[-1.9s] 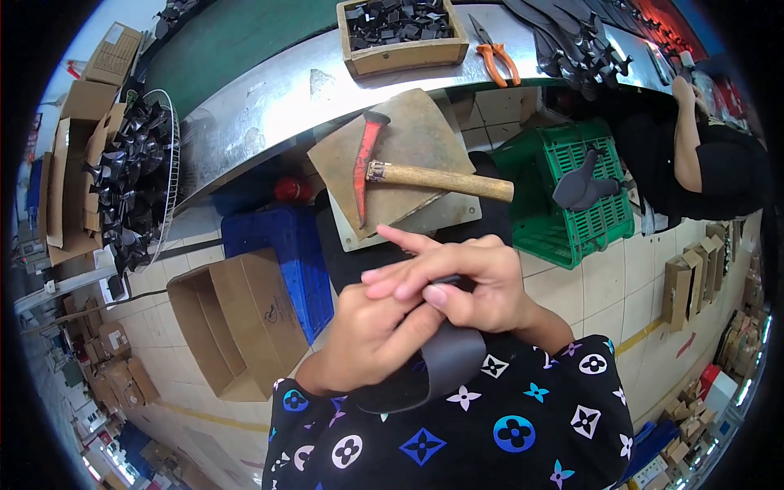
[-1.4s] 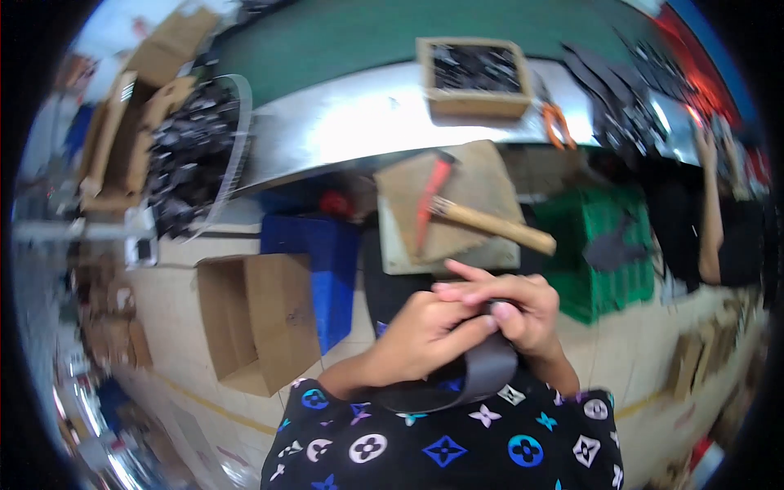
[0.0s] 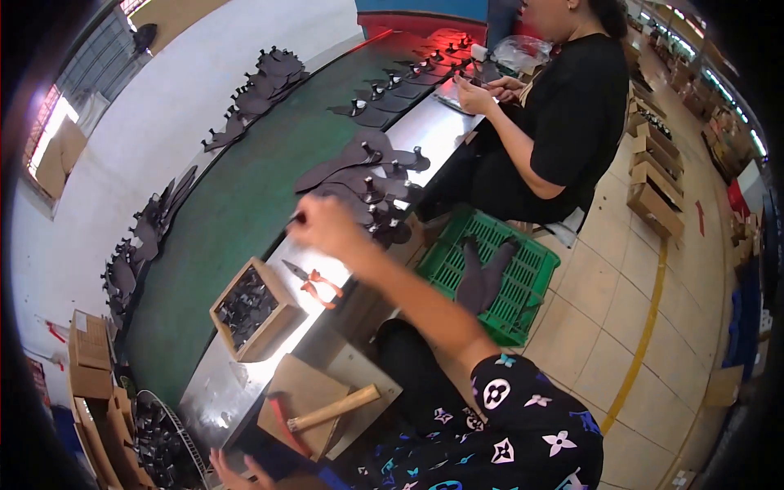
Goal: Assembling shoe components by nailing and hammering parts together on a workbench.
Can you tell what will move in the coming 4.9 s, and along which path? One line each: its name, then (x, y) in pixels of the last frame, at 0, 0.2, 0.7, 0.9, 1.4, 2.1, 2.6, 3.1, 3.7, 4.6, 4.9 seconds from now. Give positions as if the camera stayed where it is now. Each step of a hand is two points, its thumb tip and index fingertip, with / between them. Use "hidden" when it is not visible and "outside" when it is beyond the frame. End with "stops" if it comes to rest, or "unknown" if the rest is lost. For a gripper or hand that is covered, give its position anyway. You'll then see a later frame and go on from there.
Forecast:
red-headed hammer with wooden handle: (312, 418) (312, 418) (365, 390) (439, 377) (440, 348) (336, 342) (308, 365) (318, 350) (292, 353) (319, 388) (319, 381)
dark grey heeled shoe sole: (328, 203) (259, 408) (290, 450) (317, 423) (315, 434) (315, 434) (315, 434) (317, 418) (337, 412) stops
small black square heel tip: hidden hidden hidden hidden hidden (275, 396) (269, 413) (292, 389) (282, 376) stops
left hand: (237, 457)/(206, 456) (263, 411)/(217, 407) (255, 433)/(243, 421) (297, 397)/(256, 397) (264, 296)/(261, 302) (264, 397)/(258, 392) (259, 418)/(273, 413) (282, 393)/(271, 389) (294, 385)/(285, 376) (294, 392)/(281, 377) (308, 395)/(256, 371)
right hand: (311, 221)/(319, 216) (266, 454)/(260, 444) (393, 392)/(388, 379) (427, 390)/(437, 383) (417, 367)/(431, 370) (300, 399)/(294, 378) (282, 426)/(273, 405) (296, 394)/(294, 382) (289, 381)/(282, 370) (311, 427)/(290, 410) (316, 424)/(302, 406)

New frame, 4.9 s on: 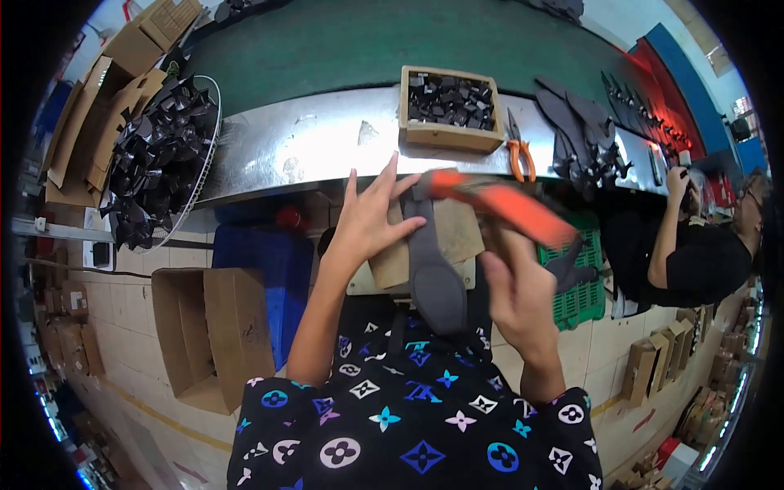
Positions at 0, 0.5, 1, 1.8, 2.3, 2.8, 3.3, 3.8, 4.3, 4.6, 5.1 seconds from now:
red-headed hammer with wooden handle: (502, 227) (504, 226) (433, 248) (433, 248) (433, 248) (433, 248) (433, 248) (433, 248) (433, 248) (467, 263) (514, 284)
dark grey heeled shoe sole: (432, 263) (440, 293) (444, 383) (456, 375) (455, 425) (456, 437) (454, 416) (568, 280) (583, 274) stops
dark grey heeled shoe sole: hidden hidden hidden hidden hidden hidden hidden hidden (597, 128) (454, 274) (419, 248)
small black square heel tip: (420, 191) (440, 239) (465, 327) (475, 360) (481, 380) (496, 401) (504, 366) hidden hidden hidden hidden
left hand: (420, 222)/(397, 155) (431, 260)/(431, 249) (461, 355)/(454, 362) (456, 342)/(460, 338) (463, 403)/(478, 389) (472, 419)/(489, 402) (478, 387)/(484, 376) (509, 268)/(500, 203) (477, 225)/(467, 172) (436, 214)/(398, 153) (410, 203)/(367, 168)
right hand: (489, 264)/(493, 236) (487, 245)/(496, 210) (479, 321)/(450, 304) (460, 324)/(442, 317) (499, 386)/(453, 350) (510, 410)/(488, 380) (505, 376)/(493, 336) (575, 281)/(579, 273) (586, 116)/(595, 115) (481, 254)/(449, 201) (497, 291)/(503, 292)

